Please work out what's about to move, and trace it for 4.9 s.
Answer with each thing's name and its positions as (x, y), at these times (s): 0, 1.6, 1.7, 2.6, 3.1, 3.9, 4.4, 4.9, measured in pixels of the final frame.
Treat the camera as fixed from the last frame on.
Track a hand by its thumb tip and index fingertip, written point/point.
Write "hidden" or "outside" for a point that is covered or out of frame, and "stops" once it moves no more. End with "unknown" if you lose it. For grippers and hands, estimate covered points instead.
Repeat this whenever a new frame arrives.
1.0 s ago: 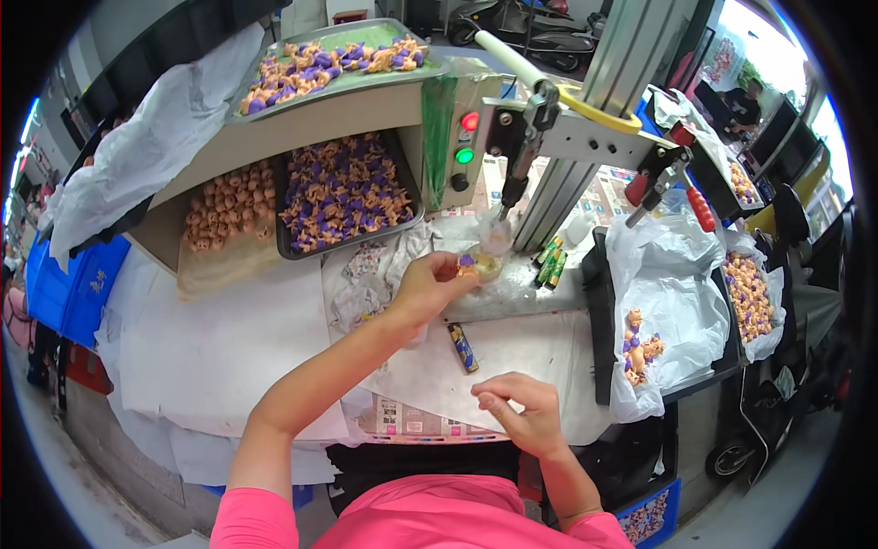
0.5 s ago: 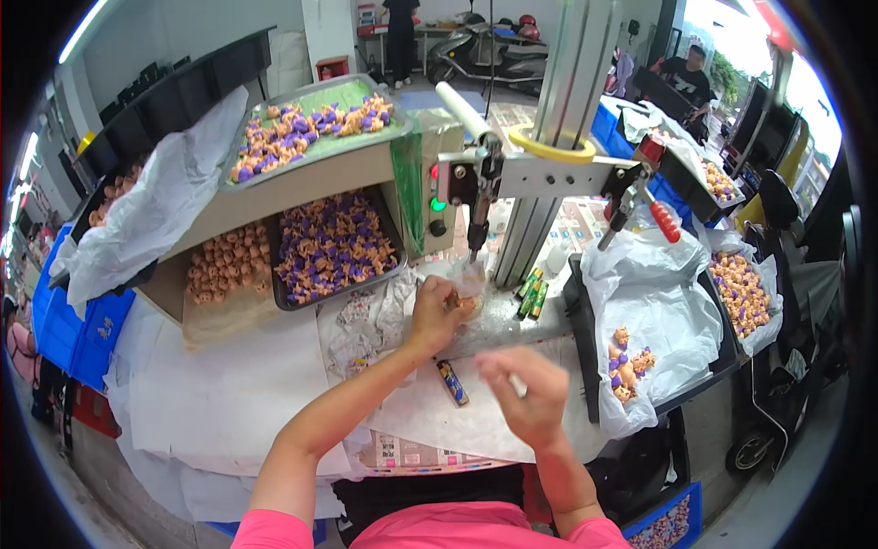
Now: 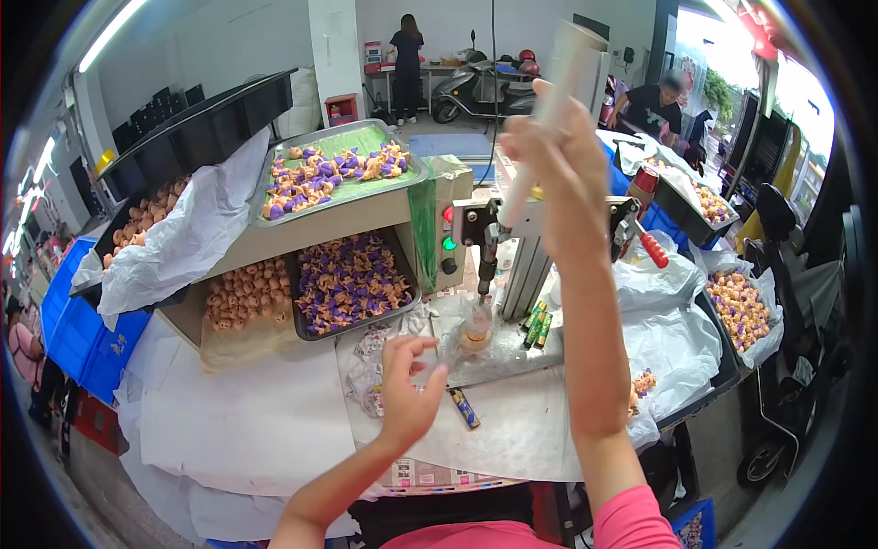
white press lever handle: (547, 121) (534, 321) stops

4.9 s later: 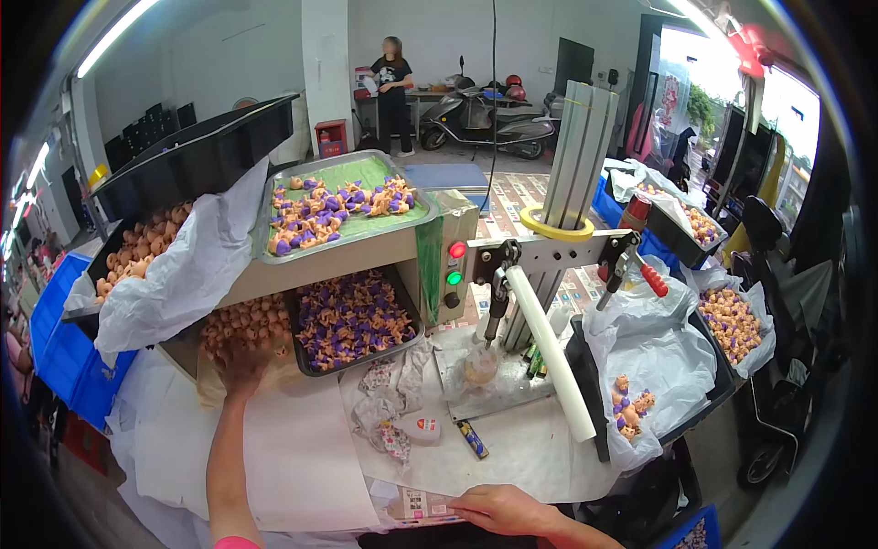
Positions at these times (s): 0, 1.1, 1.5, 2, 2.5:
handful of peach doll heads: hidden hidden (265, 352) (313, 434) (349, 462)
left hand: (265, 360)/(232, 332) (269, 346)/(266, 339) (273, 350)/(268, 343) (299, 421)/(302, 406) (330, 445)/(345, 438)
right hand: (462, 514)/(454, 505) (492, 473)/(488, 462) (480, 488)/(475, 478) (443, 451)/(445, 435) (425, 443)/(431, 418)

